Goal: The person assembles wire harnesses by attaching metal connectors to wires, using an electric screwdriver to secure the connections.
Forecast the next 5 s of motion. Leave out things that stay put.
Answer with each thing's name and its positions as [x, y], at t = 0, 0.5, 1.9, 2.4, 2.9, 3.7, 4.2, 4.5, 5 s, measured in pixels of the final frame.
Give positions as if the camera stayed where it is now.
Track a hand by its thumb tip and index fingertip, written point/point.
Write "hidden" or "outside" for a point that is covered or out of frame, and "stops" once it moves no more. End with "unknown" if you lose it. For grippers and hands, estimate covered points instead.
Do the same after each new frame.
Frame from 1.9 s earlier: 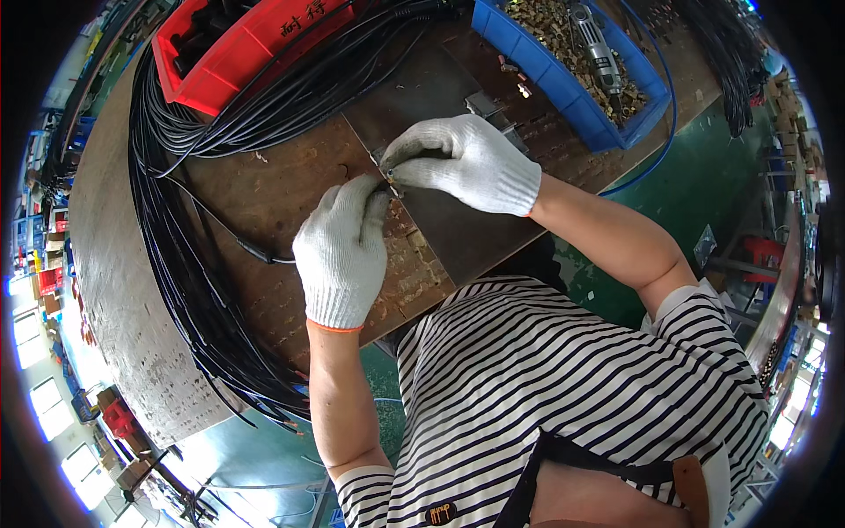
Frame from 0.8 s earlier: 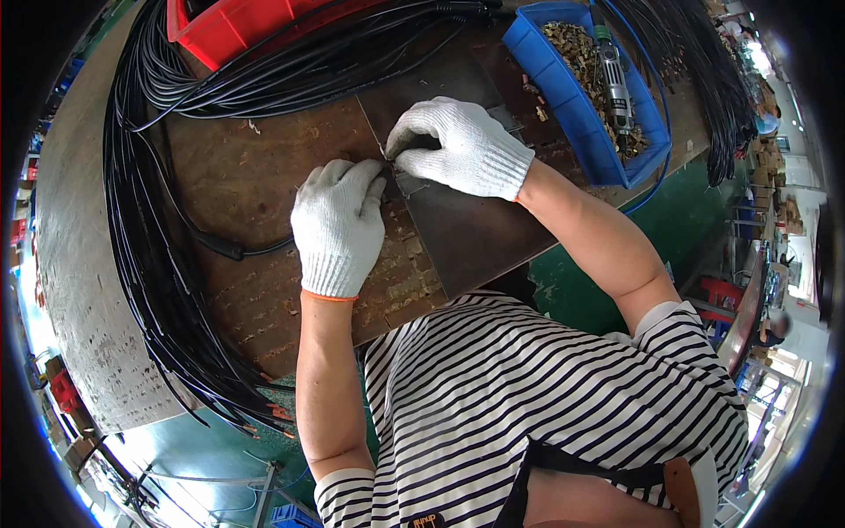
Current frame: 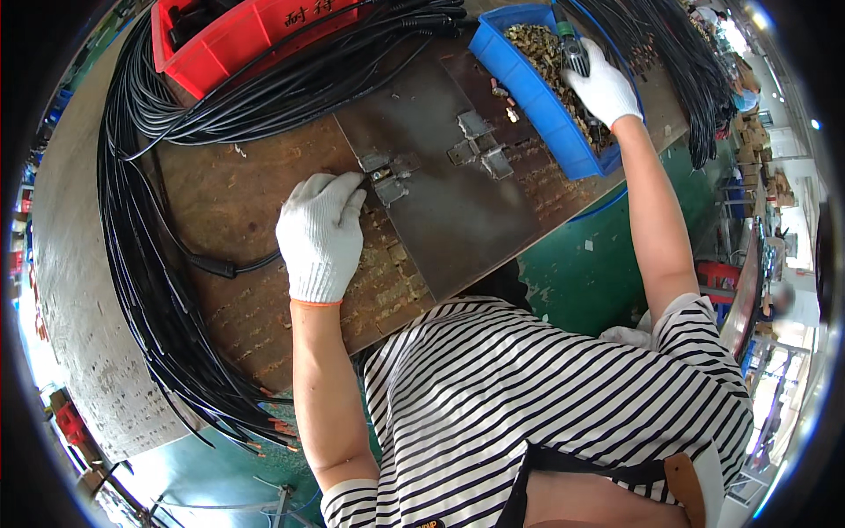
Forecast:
electric screwdriver: [577, 55] [573, 46] [374, 88] [365, 92] [375, 74] [552, 47] [585, 78] stops
black cable with rubber sleeve: [215, 267] [218, 268] [218, 266] [218, 266] [220, 268] [218, 262] [223, 237] [205, 225] [251, 179]
brass connector: [380, 173] [378, 177] hidden hidden hidden [379, 182] [389, 165] [407, 167] [418, 89]
left hand: [356, 192]/[355, 177] [353, 194]/[352, 180] [351, 197]/[347, 188] [350, 197]/[346, 186] [351, 193]/[349, 179] [348, 215]/[346, 190] [369, 195]/[365, 172] [373, 195]/[370, 173] [218, 219]/[208, 174]
right hand: [566, 74]/[581, 43] outside [321, 169]/[320, 120] [314, 172]/[310, 126] [311, 135]/[323, 111] [542, 60]/[557, 48] [398, 159]/[382, 157] [413, 147]/[393, 151] [427, 68]/[404, 82]

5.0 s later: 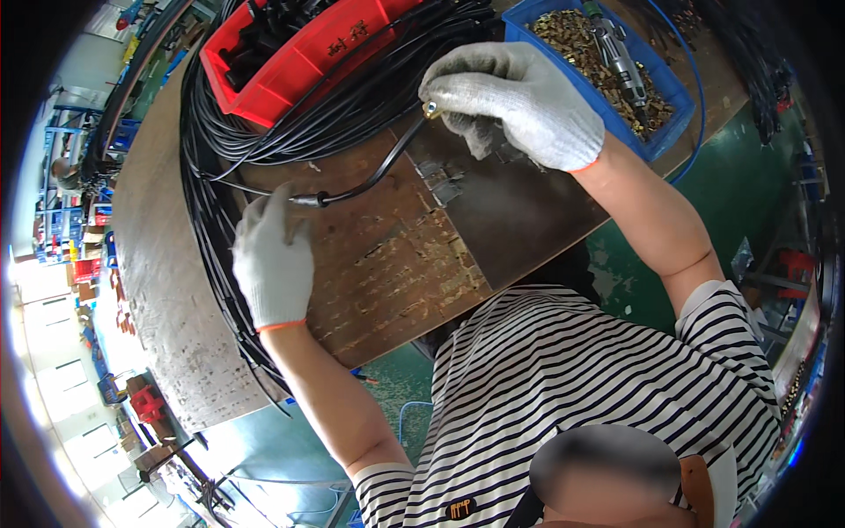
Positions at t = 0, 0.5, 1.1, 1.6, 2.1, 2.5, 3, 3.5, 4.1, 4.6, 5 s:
black cable with rubber sleeve: [310, 199] [342, 190] [358, 211] [340, 236] [344, 236] [345, 237] [341, 251] [362, 231] [399, 225] [399, 207] [387, 198]
brass connector: [432, 108] [396, 126] [385, 220] [379, 291] [368, 305] [372, 298] [357, 279] [381, 224] [420, 204] hidden hidden
left hand: [297, 225]/[284, 189] [337, 209]/[327, 177] [363, 232]/[346, 191] [338, 238]/[324, 197] [375, 225]/[340, 192] [370, 226]/[350, 199] [368, 235]/[352, 205] [396, 237]/[363, 200] [421, 235]/[396, 195] [413, 213]/[384, 174] [366, 212]/[380, 174]
right hand: [433, 90]/[421, 103] [401, 120]/[387, 121] [393, 197]/[383, 172] [427, 309]/[394, 304] [416, 323]/[375, 328] [401, 317]/[378, 325] [391, 294]/[360, 280] [406, 235]/[388, 215] [433, 209]/[421, 188] [403, 166]/[385, 143] [400, 144]/[384, 128]

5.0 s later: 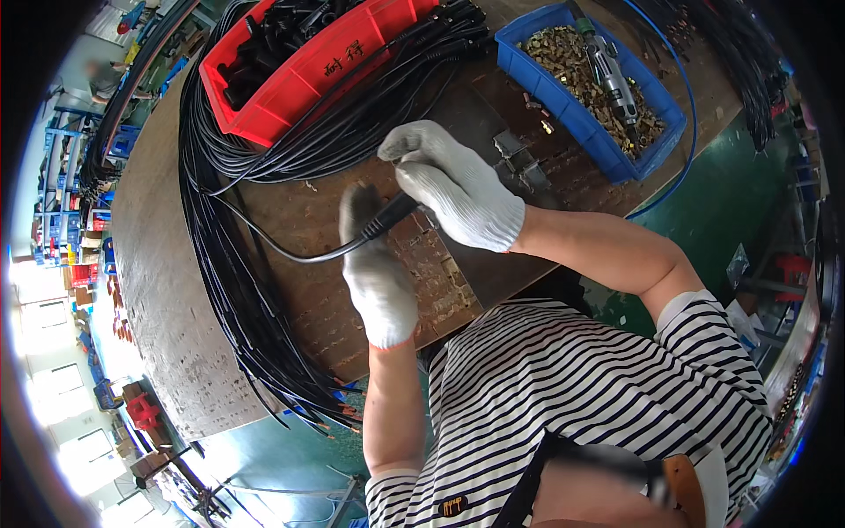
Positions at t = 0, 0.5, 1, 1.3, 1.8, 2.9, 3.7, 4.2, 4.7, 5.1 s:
black cable with rubber sleeve: [385, 219] [348, 139] [360, 142] [377, 187] [382, 257] hidden hidden hidden hidden hidden
black cable with rubber sleeve: hidden hidden hidden hidden hidden [286, 318] [295, 224] [304, 247] [306, 249] [301, 259]
left hand: [366, 233]/[379, 195] [354, 96]/[394, 119] [383, 113]/[400, 113] [330, 164]/[374, 165] [333, 217]/[390, 199] [306, 336]/[289, 334] [347, 234]/[358, 238] [400, 274]/[393, 248] [399, 256]/[404, 240] [405, 249]/[404, 236]
right hand: [398, 168]/[383, 152] [393, 83]/[374, 95] [371, 121]/[372, 131] [432, 124]/[416, 119] [389, 279]/[379, 245] [460, 126]/[445, 117] [414, 279]/[409, 256] [442, 258]/[442, 242] [456, 230]/[472, 214] [543, 28]/[548, 30]

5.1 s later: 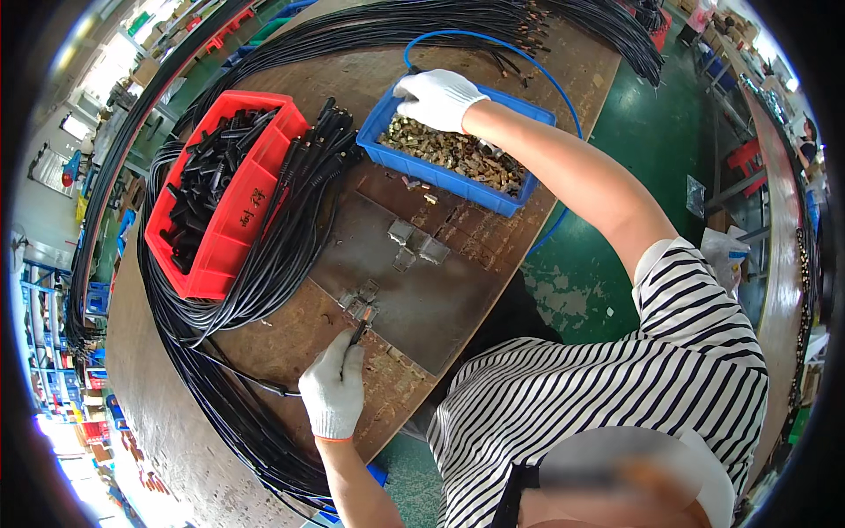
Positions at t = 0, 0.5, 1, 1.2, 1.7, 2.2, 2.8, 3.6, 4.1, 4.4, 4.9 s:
black cable with rubber sleeve: [273, 388] [273, 391] [268, 388] [263, 411] [269, 407] stops
brass connector: hidden hidden hidden hidden [351, 276] [340, 307] [340, 310] [357, 315] [352, 307] [355, 304] [357, 301]
left hand: [351, 353]/[347, 343] [347, 342]/[341, 330] [370, 329]/[366, 318] [353, 344]/[349, 332] [343, 342]/[336, 313] [334, 348]/[327, 319] [336, 347]/[327, 317] [348, 342]/[342, 321] [345, 329]/[340, 320] stops
right hand: [390, 109]/[399, 105] [397, 108]/[400, 105] [404, 100]/[402, 88] [395, 85]/[394, 78] [357, 270]/[346, 267] [348, 300]/[335, 297] [348, 303]/[335, 301] [364, 314]/[350, 308] [360, 306]/[351, 298] [357, 299]/[350, 292] [354, 307]/[352, 300]

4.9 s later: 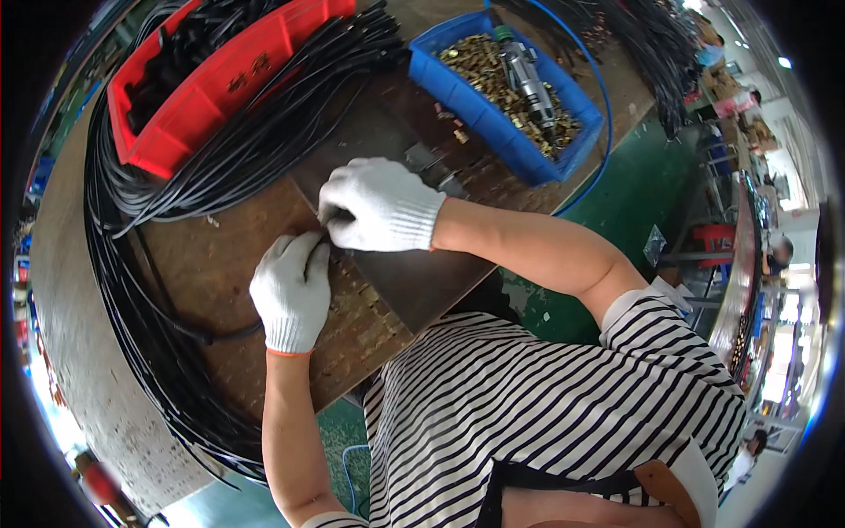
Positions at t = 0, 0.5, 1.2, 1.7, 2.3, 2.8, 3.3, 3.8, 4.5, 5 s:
electric screwdriver: [527, 79] [528, 56] [411, 116] [329, 167] [285, 174] [298, 172] [302, 154] [512, 63] [544, 89] [544, 89]
black cable with rubber sleeve: [194, 333] [193, 329] [197, 329] [196, 329] [195, 330] [197, 328] [198, 330] [197, 344] [197, 322] [268, 283]
brass connector: [341, 219] [344, 216] [341, 220] hidden hidden hidden hidden [321, 241] [331, 240] [347, 191]
right hand: [335, 225]/[335, 216] [520, 75]/[539, 49] [434, 8]/outside [296, 162]/[282, 113] [265, 249]/[246, 203] [268, 240]/[259, 191] [261, 196]/[262, 167] [472, 40]/[486, 33] [337, 231]/[322, 228] [349, 174]/[341, 188]

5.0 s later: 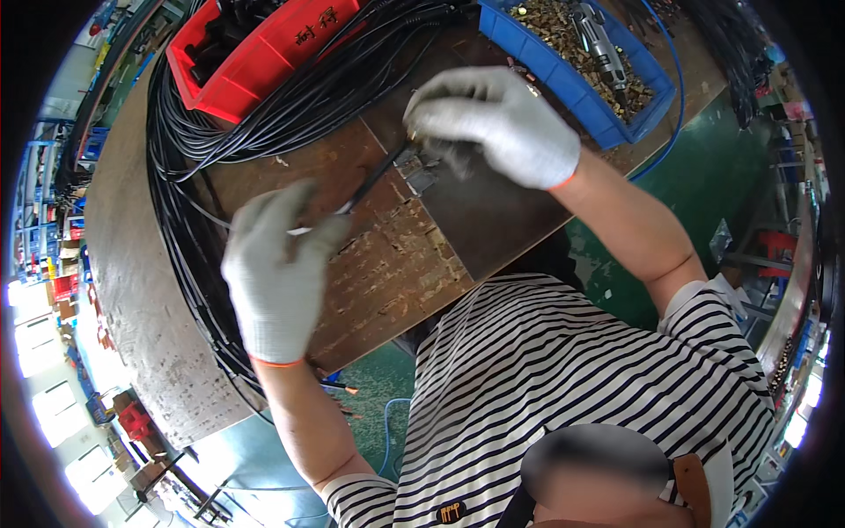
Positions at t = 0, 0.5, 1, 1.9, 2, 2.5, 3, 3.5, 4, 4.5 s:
black cable with rubber sleeve: [330, 219] [267, 210] [321, 225] [372, 229] [374, 230] [389, 218] [372, 141] [329, 95] [321, 114] [355, 185]
brass connector: [412, 135] [392, 90] [395, 138] [400, 214] [400, 214] hidden hidden hidden hidden [381, 183]
left hand: [321, 225]/[299, 194] [267, 220]/[255, 190] [327, 244]/[309, 194] [379, 248]/[355, 203] [387, 245]/[360, 201] [390, 230]/[365, 189] [382, 186]/[352, 159] [288, 64]/[357, 91] [363, 83]/[378, 92] [272, 162]/[340, 139]
right hand: [413, 118]/[407, 132] [399, 68]/[383, 86] [424, 276]/[416, 255] [419, 236]/[401, 199] [419, 233]/[399, 199] [414, 206]/[401, 187] [381, 98]/[376, 116] [389, 52]/[370, 76] [343, 99]/[346, 110] [394, 195]/[379, 130]

